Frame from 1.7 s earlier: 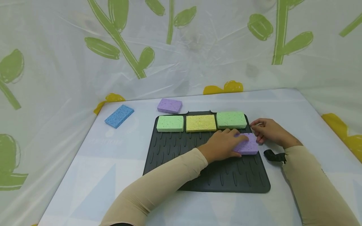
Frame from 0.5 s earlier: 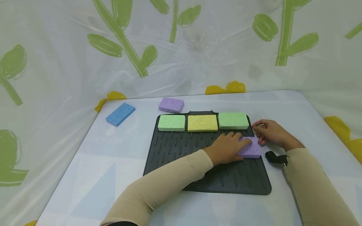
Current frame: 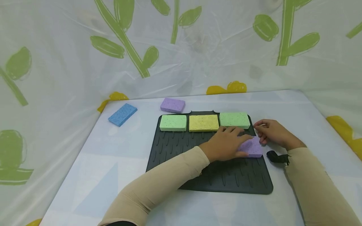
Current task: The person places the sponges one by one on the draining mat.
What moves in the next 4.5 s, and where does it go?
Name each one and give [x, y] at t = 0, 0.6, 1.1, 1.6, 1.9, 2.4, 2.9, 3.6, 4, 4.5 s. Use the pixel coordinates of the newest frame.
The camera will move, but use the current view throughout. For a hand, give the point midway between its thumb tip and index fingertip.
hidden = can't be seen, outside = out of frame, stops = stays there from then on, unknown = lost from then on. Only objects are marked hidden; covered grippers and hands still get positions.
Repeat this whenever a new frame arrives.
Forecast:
left hand: [250, 147] [219, 121] [177, 107] [142, 104] [134, 107] [127, 113] [126, 116] [124, 119] [123, 120] [120, 119]

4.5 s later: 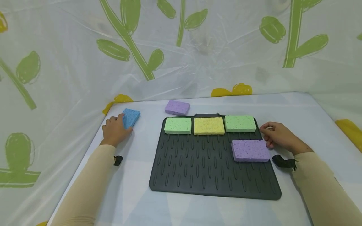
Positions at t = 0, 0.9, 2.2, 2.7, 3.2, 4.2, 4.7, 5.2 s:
blue sponge: [128, 119] [145, 120] [196, 136] [204, 139] [209, 143] [213, 146] stops
left hand: [125, 122] [142, 124] [190, 140] [198, 144] [204, 147] [209, 150] stops

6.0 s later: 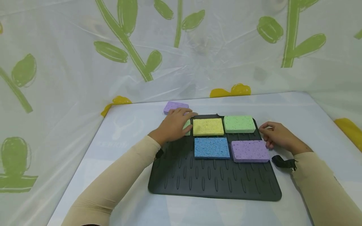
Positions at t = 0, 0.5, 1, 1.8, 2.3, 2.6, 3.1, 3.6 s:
purple sponge: [176, 107] [177, 109] [177, 110] [172, 110] [165, 111] [159, 106] [165, 124] [173, 144]
left hand: [194, 120] [173, 105] [174, 107] [170, 111] [163, 112] [157, 108] [164, 125] [173, 144]

